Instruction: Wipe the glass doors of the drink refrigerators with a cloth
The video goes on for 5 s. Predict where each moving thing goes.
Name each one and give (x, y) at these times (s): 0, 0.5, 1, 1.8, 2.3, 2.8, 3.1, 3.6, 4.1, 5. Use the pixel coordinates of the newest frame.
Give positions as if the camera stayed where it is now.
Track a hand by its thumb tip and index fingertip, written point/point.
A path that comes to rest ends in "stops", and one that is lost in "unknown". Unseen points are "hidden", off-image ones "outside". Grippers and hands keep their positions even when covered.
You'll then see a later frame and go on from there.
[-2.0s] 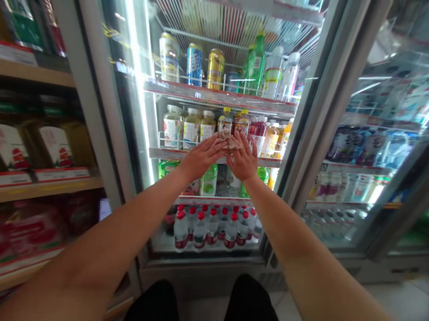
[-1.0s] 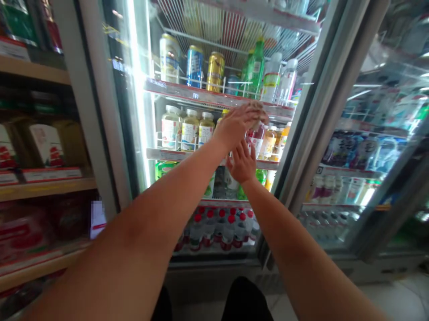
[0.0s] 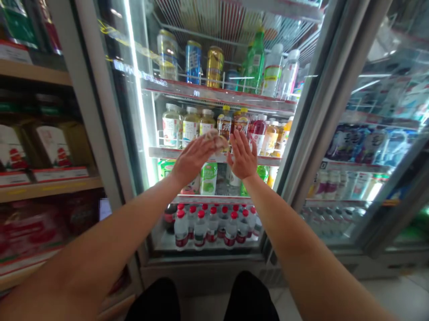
crumpled beige cloth: (216, 140) (217, 182) (217, 173) (217, 158) (218, 140) (220, 104) (236, 108) (274, 132) (270, 124) (223, 158)
left hand: (204, 156)/(215, 151) (202, 180)/(211, 181) unknown

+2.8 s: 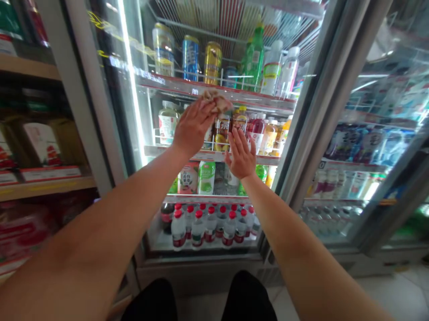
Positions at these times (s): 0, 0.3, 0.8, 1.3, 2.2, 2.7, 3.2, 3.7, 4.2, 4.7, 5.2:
crumpled beige cloth: (217, 101) (234, 106) (273, 130) (269, 122) (221, 157) (217, 184) (220, 170) (222, 167) (218, 147) (229, 151) (225, 154)
left hand: (212, 125)/(221, 116) (223, 122)/(232, 116) (262, 146)/(274, 135) (258, 132)/(268, 125) (208, 165)/(220, 160) (204, 185)/(213, 186) (206, 175)/(215, 174) (209, 176)/(221, 175) (219, 146)/(223, 139) (211, 166)/(211, 145) (211, 167)/(209, 147)
right hand: (227, 152)/(228, 134) (228, 151)/(228, 134) (227, 152)/(228, 138) (228, 153)/(227, 138) (227, 152)/(228, 134) (227, 152)/(228, 134) (227, 152)/(228, 133) (226, 153)/(227, 135) (221, 161)/(215, 142) (225, 167)/(220, 150) (226, 164)/(216, 155)

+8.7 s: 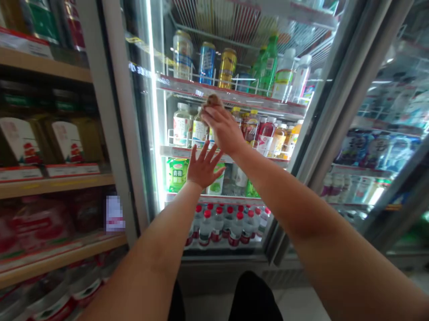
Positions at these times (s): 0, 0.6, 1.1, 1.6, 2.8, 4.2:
crumpled beige cloth: (212, 104) (248, 121) (243, 150) (231, 171) (232, 141) (256, 106)
right hand: (210, 127)/(198, 118) (244, 138)/(233, 127) (248, 160)/(236, 153) (238, 179)/(225, 175) (236, 151)/(225, 141) (243, 126)/(236, 113)

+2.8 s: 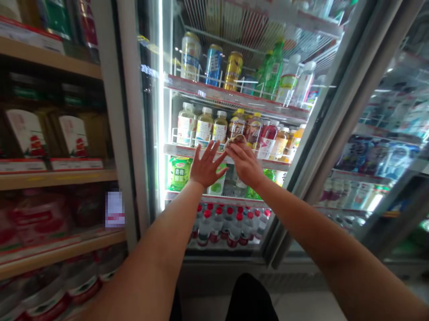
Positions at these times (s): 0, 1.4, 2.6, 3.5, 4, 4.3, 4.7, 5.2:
crumpled beige cloth: (236, 142) (262, 108) (265, 142) (257, 151) (251, 159) (243, 162) (247, 160) (259, 138)
right hand: (240, 151)/(229, 142) (248, 127)/(242, 114) (257, 159)/(248, 150) (248, 169)/(240, 159) (246, 175)/(238, 165) (241, 175)/(231, 166) (243, 174)/(234, 165) (252, 154)/(242, 144)

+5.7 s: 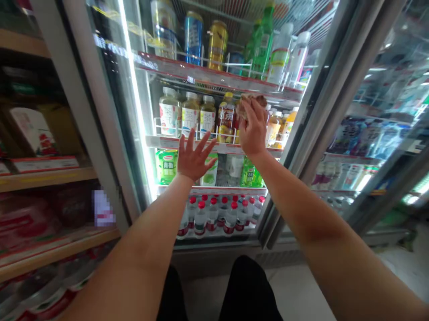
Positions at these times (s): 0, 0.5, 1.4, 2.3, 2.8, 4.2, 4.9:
crumpled beige cloth: (252, 103) (235, 86) (254, 39) (288, 146) (296, 132) (207, 177) (194, 193)
left hand: (216, 158)/(217, 140) (216, 159)/(216, 141) (216, 158)/(216, 140) (199, 143)/(196, 123) (166, 128)/(154, 102) (164, 131)/(154, 107) (165, 132)/(154, 108)
right hand: (243, 125)/(235, 108) (226, 108)/(218, 84) (242, 69)/(236, 44) (278, 155)/(281, 141) (282, 144)/(288, 129) (211, 188)/(201, 181) (200, 205)/(190, 201)

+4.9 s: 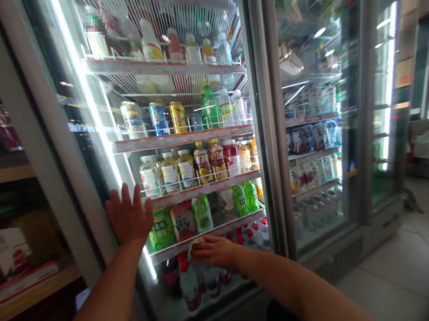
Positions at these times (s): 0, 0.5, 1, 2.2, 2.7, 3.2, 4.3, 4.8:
crumpled beige cloth: (195, 247) (206, 216) (196, 215) (225, 200) (228, 200) (229, 209) (218, 215) (225, 220)
left hand: (151, 200)/(138, 184) (172, 219)/(165, 202) (192, 214)/(189, 203) (220, 216)/(230, 202) (223, 217)/(233, 203) (222, 226)/(232, 211) (213, 233)/(223, 218) (216, 235)/(227, 221)
right hand: (205, 258)/(193, 258) (209, 229)/(199, 219) (218, 217)/(213, 201) (236, 200)/(235, 187) (236, 201)/(234, 187) unknown

